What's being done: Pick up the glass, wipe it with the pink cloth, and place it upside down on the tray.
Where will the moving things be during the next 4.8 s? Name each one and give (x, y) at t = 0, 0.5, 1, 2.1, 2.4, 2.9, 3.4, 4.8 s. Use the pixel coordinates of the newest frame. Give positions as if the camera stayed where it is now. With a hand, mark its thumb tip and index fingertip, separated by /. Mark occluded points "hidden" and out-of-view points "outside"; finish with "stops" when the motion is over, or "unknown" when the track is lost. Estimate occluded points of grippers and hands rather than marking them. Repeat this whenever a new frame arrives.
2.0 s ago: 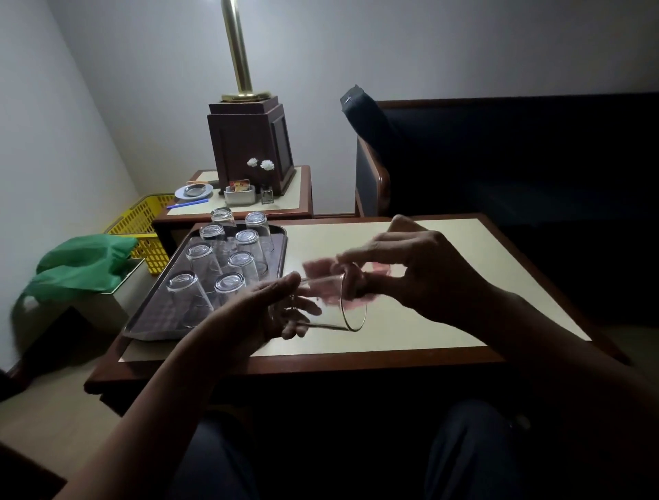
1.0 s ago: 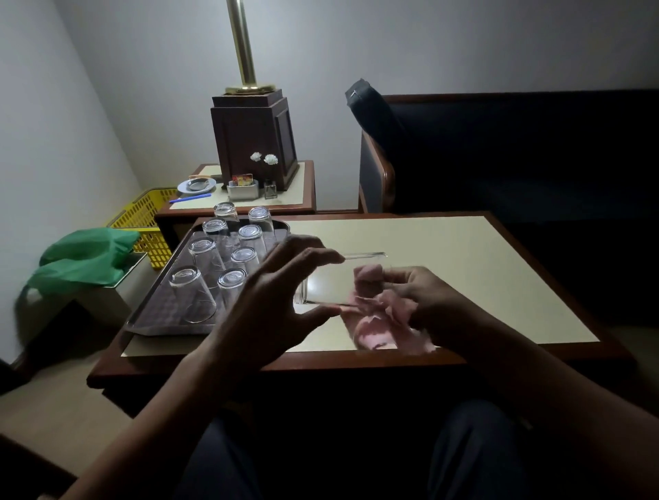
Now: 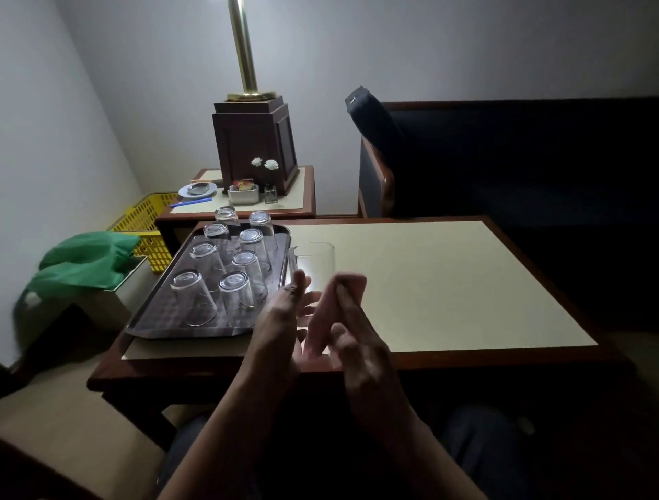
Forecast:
clear drinking glass: (313, 280) (312, 290) (319, 298) (340, 309) (330, 307) (337, 309) (335, 306) (329, 304)
pink cloth: (332, 307) (342, 315) (360, 295) (372, 330) (361, 302) (347, 304) (363, 320) (356, 282)
left hand: (298, 269)/(315, 283) (308, 273)/(313, 284) (315, 301)/(309, 291) (342, 329)/(330, 271) (330, 297)/(317, 289) (334, 333)/(315, 291) (354, 331)/(326, 271) (318, 304)/(315, 299)
right hand: (332, 325)/(333, 277) (338, 330)/(343, 306) (344, 320)/(342, 300) (369, 318)/(357, 294) (354, 307)/(365, 270) (352, 324)/(342, 288) (365, 303)/(351, 301) (360, 290)/(350, 269)

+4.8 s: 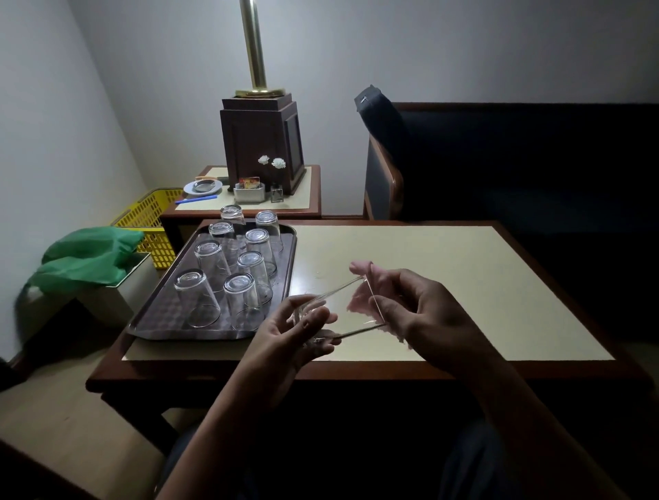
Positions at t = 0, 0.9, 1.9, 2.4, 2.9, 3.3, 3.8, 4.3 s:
clear drinking glass: (340, 311) (328, 329) (332, 315) (314, 314) (310, 341) (292, 333) (314, 289) (323, 278)
pink cloth: (369, 289) (352, 312) (363, 314) (395, 303) (305, 297) (332, 314) (354, 295) (353, 274)
left hand: (329, 312)/(325, 304) (309, 299)/(331, 318) (313, 305)/(316, 299) (309, 311)/(278, 270) (336, 330)/(310, 285) (333, 326)/(290, 265) (306, 287)/(293, 285) (331, 297)/(321, 278)
right hand: (373, 298)/(362, 275) (354, 302)/(361, 290) (362, 308)/(360, 309) (399, 304)/(382, 296) (332, 302)/(310, 299) (346, 314)/(344, 320) (350, 305)/(353, 269) (347, 298)/(342, 270)

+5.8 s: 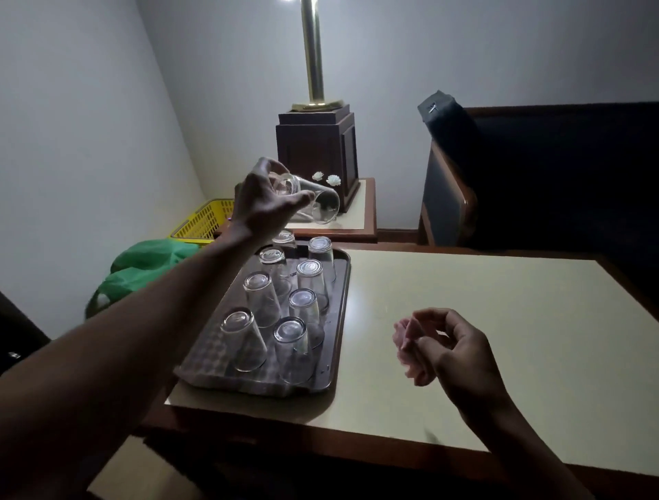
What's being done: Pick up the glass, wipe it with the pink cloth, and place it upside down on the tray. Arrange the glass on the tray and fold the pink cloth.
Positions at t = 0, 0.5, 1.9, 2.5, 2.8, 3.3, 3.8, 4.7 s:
clear drinking glass: (309, 200) (335, 224) (322, 236) stops
pink cloth: (412, 348) (426, 305) hidden (314, 328) (310, 335) (324, 312) (333, 287) (341, 270)
clear drinking glass: (306, 314) (306, 314) (294, 304) (289, 303) (289, 303) (295, 305) (300, 303) (300, 303)
left hand: (313, 194)/(287, 174) (342, 229)/(338, 214) (266, 290)/(258, 270) (255, 335)/(233, 304) (245, 346)/(230, 314) (259, 303)/(253, 284) (259, 256)/(246, 242) (276, 239)/(263, 233)
right hand: (416, 332)/(415, 317) (426, 294)/(424, 288) (293, 305)/(287, 289) (283, 344)/(294, 313) (277, 347)/(291, 315) (294, 309)/(291, 287) (304, 270)/(306, 250) (315, 247)/(322, 235)

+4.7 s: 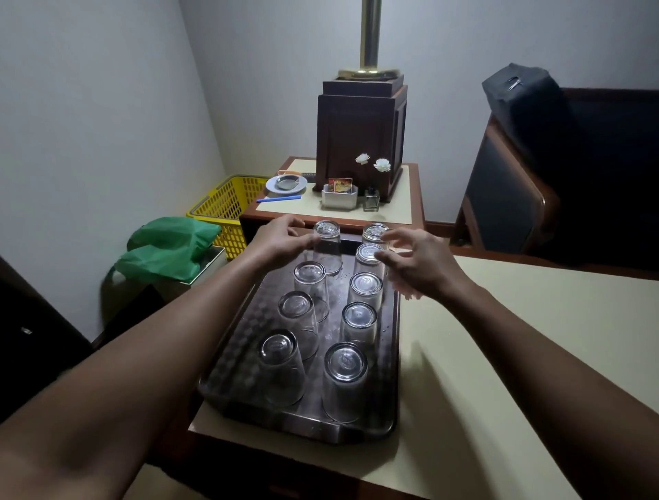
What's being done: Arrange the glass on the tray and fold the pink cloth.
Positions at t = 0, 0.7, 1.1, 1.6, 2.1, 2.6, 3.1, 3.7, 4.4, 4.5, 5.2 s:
clear drinking glass: (376, 234) (376, 234) (363, 236) (351, 236) stops
pink cloth: (404, 283) (403, 284) (396, 256) (413, 272) (411, 280) (485, 345) (556, 385) (613, 474) outside outside outside
left hand: (323, 237)/(305, 228) (340, 250)/(332, 233) (338, 254)/(331, 236) (326, 255)/(317, 245) (322, 266)/(314, 246) (481, 352)/(459, 318) (512, 342)/(499, 336) outside/(657, 373) outside outside (633, 361)/(593, 348)
right hand: (375, 253)/(380, 237) (368, 254)/(370, 244) (362, 234)/(363, 223) (368, 254)/(368, 236) (376, 248)/(384, 232) (510, 285)/(477, 293) outside outside/(648, 434) outside outside outside

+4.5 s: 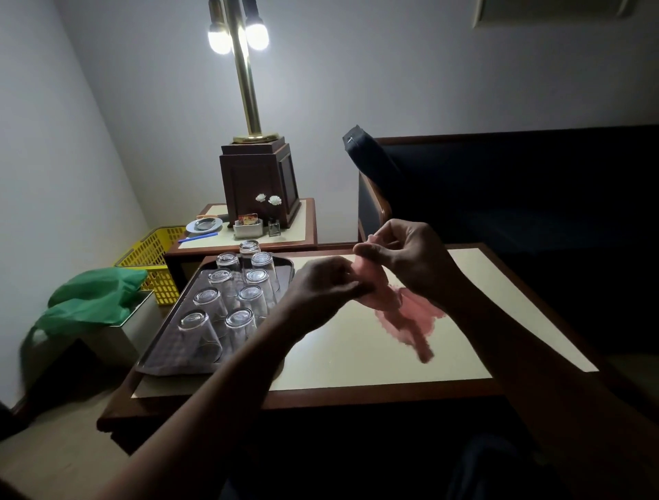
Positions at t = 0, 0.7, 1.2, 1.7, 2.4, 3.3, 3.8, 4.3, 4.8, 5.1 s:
pink cloth: (399, 307) (359, 290) (373, 300) (376, 267) (379, 355) (372, 346) (369, 327) (347, 342) (349, 329) (348, 328)
left hand: (372, 284)/(362, 281) (316, 250)/(310, 251) (329, 290)/(321, 273) (297, 250)/(302, 250) (343, 315)/(341, 314) (471, 391)/(461, 369) (367, 327)/(365, 328) (320, 371)/(327, 350) (321, 330)/(330, 323) (322, 303)/(316, 294)
right hand: (357, 245)/(370, 248) (383, 275)/(388, 273) (428, 244)/(412, 240) (456, 243)/(446, 242) (418, 321)/(411, 321) (430, 309)/(432, 308) (389, 274)/(391, 273) (336, 304)/(338, 300) (385, 318)/(384, 322) (370, 306)/(377, 301)

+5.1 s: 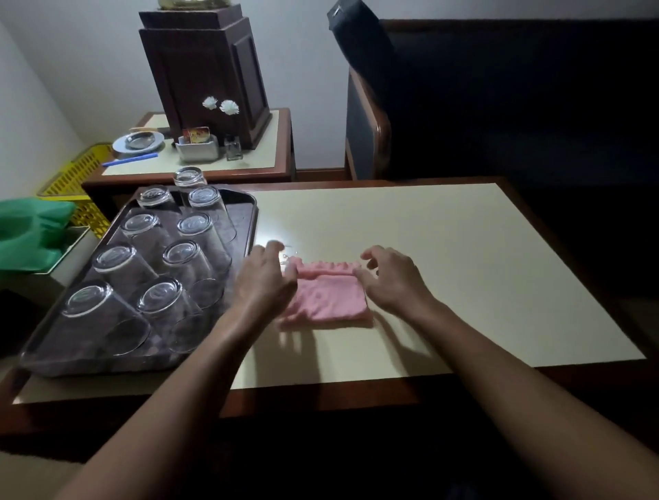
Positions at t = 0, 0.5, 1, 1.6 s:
pink cloth: (325, 294) (412, 288) (512, 274) (511, 272)
left hand: (290, 262)/(283, 248) (384, 281)/(389, 273) (464, 273)/(465, 258) (522, 302)/(494, 272)
right hand: (355, 266)/(366, 258) (446, 269)/(446, 270) (525, 310)/(512, 307) (551, 279)/(521, 249)

